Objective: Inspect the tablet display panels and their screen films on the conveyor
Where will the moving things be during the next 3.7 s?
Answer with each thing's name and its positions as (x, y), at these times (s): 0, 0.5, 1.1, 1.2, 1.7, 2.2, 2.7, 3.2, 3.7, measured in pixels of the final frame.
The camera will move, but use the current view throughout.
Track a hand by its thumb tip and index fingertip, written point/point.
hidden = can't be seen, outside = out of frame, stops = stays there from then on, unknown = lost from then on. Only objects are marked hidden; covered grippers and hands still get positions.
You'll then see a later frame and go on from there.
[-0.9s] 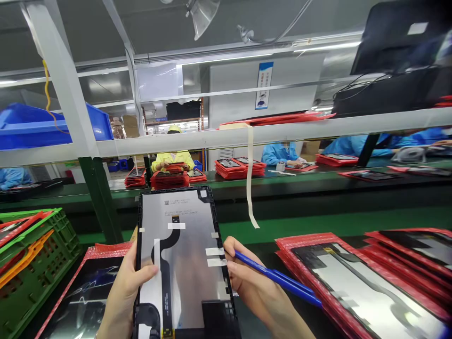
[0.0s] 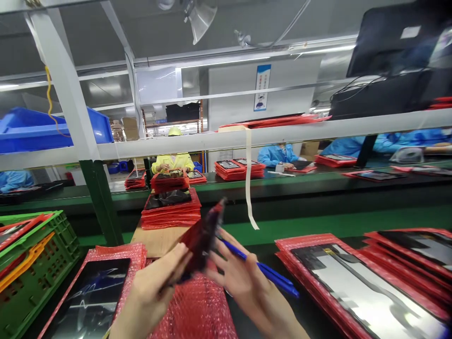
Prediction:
tablet display panel with clear film: (198, 247) (198, 253) (213, 253) (204, 254) (164, 236) (167, 237) (161, 256) (157, 258) (156, 261)
blue pen: (260, 266) (254, 270) (286, 275) (279, 276) (255, 294) (264, 298) (285, 306) (288, 296) (293, 312)
left hand: (171, 276)/(185, 260) (209, 304)/(226, 305) (167, 244)/(166, 247) (154, 243)/(155, 244) (128, 253)/(128, 254) (128, 240)/(128, 240) (113, 238)/(112, 238) stops
right hand: (246, 250)/(224, 240) (227, 265)/(208, 242) (261, 268)/(231, 256) (254, 264)/(229, 255) (220, 282)/(223, 230) (222, 297)/(209, 233) (222, 272)/(206, 262) (231, 264)/(211, 297) (220, 286)/(201, 279)

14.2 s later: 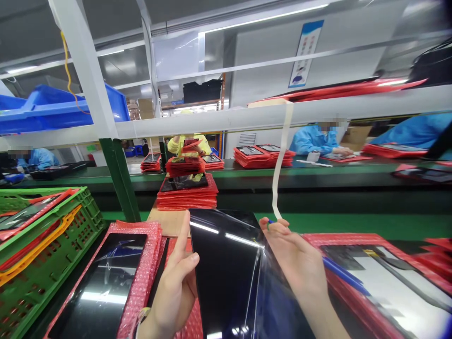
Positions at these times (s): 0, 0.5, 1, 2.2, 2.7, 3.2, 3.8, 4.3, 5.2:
tablet display panel with clear film: (237, 282) (240, 288) (209, 300) (211, 301) (143, 287) (111, 276) (113, 271) stops
blue pen: (326, 264) (316, 253) (245, 251) (268, 294) (303, 308) (281, 313) (245, 328) (252, 311) (319, 274)
red bubble-wrap sleeve: (189, 315) (189, 315) (189, 315) (213, 307) (144, 300) (112, 286) (116, 283) stops
left hand: (196, 252)/(184, 217) (192, 242)/(186, 215) (175, 265)/(170, 248) (182, 263)/(179, 265) (133, 250)/(137, 240) (105, 247)/(102, 237) (167, 295)/(168, 277) (189, 281)/(186, 273) (179, 230)/(168, 205)
right hand: (278, 232)/(289, 226) (263, 228)/(274, 220) (223, 244)/(229, 239) (263, 283)/(244, 262) (274, 272)/(269, 265) (245, 283)/(241, 298) (213, 317)/(229, 330) (219, 297)/(229, 313) (262, 244)/(246, 233)

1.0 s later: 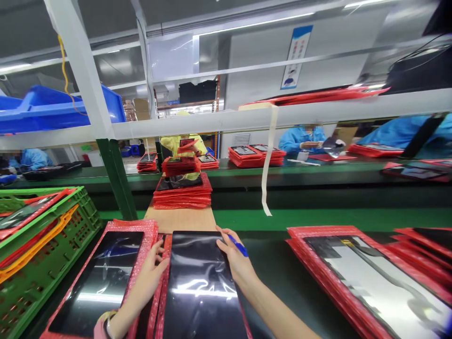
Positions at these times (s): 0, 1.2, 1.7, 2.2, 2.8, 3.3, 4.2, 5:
tablet display panel with clear film: (201, 285) (204, 287) (141, 276) (111, 269) (113, 262) stops
tablet display panel with clear film: hidden hidden (200, 295) (200, 295) (200, 295) (199, 295) (210, 247) (213, 230)
blue pen: (237, 244) (257, 283) (287, 292) (266, 296) (235, 312) (242, 297) (294, 257) (295, 260)
red bubble-wrap sleeve: (162, 297) (201, 287) (142, 279) (112, 275) (119, 265) stops
left hand: (171, 258)/(167, 244) (178, 257)/(175, 259) (131, 245)/(135, 236) (104, 244)/(100, 235) (164, 286)/(165, 271) (185, 272)/(182, 266) (174, 223)/(164, 202) (175, 224)/(165, 205)
right hand: (216, 238)/(222, 233) (253, 273)/(236, 255) (262, 261)/(258, 256) (235, 271)/(232, 285) (207, 304)/(221, 315) (211, 286)/(221, 300) (247, 234)/(235, 226) (235, 245)/(230, 245)

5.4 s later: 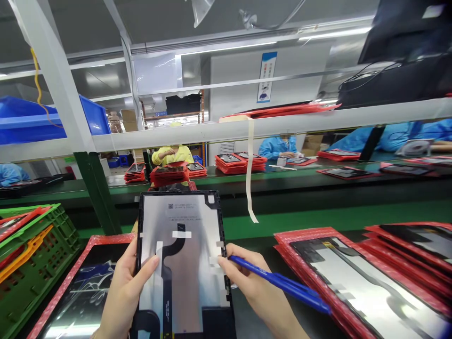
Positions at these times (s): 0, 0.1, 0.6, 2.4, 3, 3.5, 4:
tablet display panel with clear film: (182, 268) (181, 269) hidden (182, 248) (149, 242) (161, 256) (159, 264)
blue pen: (279, 282) (277, 279) (280, 269) hidden (254, 305) (270, 311) (288, 312)
left hand: (160, 249)/(150, 226) (162, 252)/(154, 227) (161, 252)/(156, 227) (133, 247)/(133, 248) (106, 246)/(109, 245) (105, 244)/(106, 243) (100, 243)/(100, 250)

